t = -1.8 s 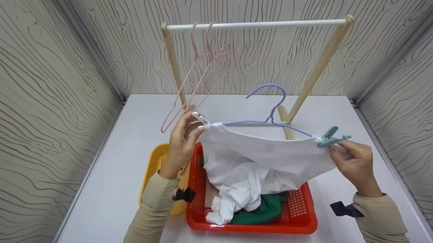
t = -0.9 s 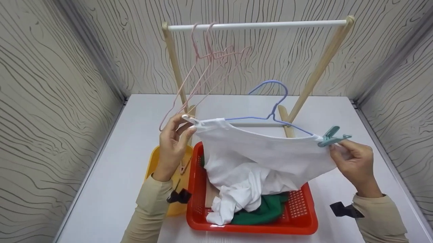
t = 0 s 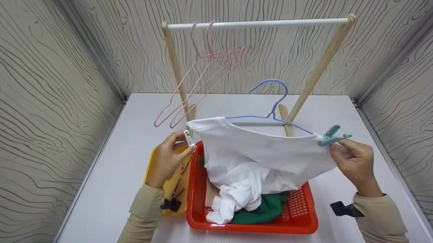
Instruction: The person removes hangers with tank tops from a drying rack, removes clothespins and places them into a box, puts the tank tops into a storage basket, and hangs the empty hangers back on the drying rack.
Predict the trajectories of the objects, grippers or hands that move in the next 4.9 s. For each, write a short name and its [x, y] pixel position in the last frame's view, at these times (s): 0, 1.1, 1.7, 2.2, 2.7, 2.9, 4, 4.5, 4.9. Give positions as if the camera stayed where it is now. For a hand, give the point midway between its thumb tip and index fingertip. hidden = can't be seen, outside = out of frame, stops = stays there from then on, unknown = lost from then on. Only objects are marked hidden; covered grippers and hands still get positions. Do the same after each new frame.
white clothespin: [189, 138] [180, 163] hidden hidden hidden hidden hidden hidden [161, 191]
left hand: [198, 147] [192, 170] [176, 182] unknown

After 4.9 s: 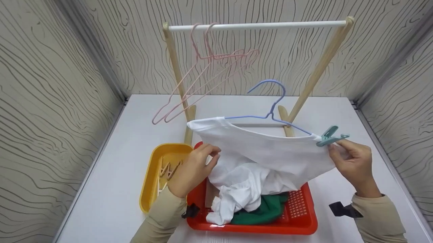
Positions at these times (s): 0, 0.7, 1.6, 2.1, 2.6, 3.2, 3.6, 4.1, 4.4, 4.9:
teal clothespin: [329, 138] [329, 137] [329, 137] [328, 137] [327, 135] [329, 135] [330, 136] [330, 137] [330, 138] [333, 147]
white tank top: [258, 159] [259, 158] [243, 151] [243, 151] [244, 149] [244, 149] [244, 149] [245, 149] [244, 149] [248, 150]
left hand: [226, 161] [255, 162] [298, 156] [316, 147] [330, 138] [336, 137] [336, 138] [333, 141] [334, 143] [340, 149]

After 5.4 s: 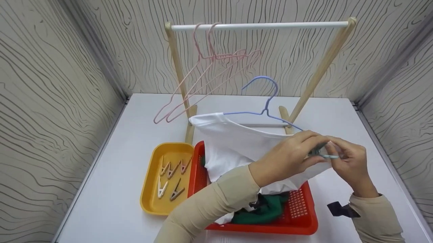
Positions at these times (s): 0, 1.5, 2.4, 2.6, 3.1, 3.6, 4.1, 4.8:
teal clothespin: [322, 152] [260, 152] [238, 150] [233, 150] [220, 149] [212, 150] [202, 153] [186, 156]
white tank top: [249, 151] [271, 162] [259, 158] stops
left hand: [332, 155] [270, 156] [248, 155] [242, 155] [229, 155] [219, 156] [210, 158] [196, 161]

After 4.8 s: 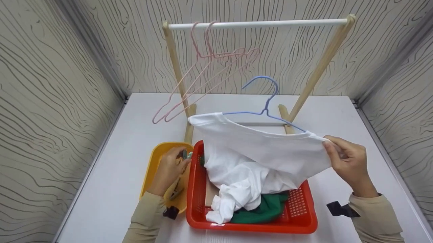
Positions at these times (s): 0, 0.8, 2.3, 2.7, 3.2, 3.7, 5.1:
teal clothespin: [185, 155] [176, 163] [173, 184] [173, 184] [173, 185] hidden hidden
left hand: [196, 161] [185, 170] [176, 192] [173, 192] [178, 186] [187, 169] [208, 128]

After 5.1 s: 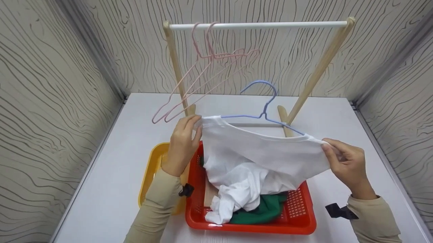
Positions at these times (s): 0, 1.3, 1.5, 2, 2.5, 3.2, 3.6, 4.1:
blue wire hanger: [262, 117] [258, 120] [257, 121] [251, 120] [249, 119] [242, 118] [236, 115] [232, 112]
left hand: [207, 128] [225, 129] [226, 130] [221, 130] [218, 130] [223, 130] [219, 128] [216, 127]
right hand: [325, 149] [320, 149] [319, 149] [328, 149] [336, 153] [337, 152] [338, 155] [329, 167]

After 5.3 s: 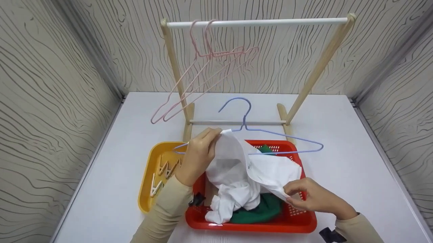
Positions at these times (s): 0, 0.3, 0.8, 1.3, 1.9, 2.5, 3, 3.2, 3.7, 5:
blue wire hanger: [244, 130] [248, 133] [251, 137] [252, 137] [256, 141] [256, 140] [258, 140] [262, 139] [272, 136] [320, 123]
left hand: [226, 140] [230, 142] [233, 145] [233, 145] [237, 147] [237, 147] [237, 147] [235, 146] [232, 145] [216, 146]
right hand: [289, 206] [281, 212] [282, 203] [302, 180] [315, 165] [311, 167] [314, 165] [319, 165] [329, 164] [375, 164]

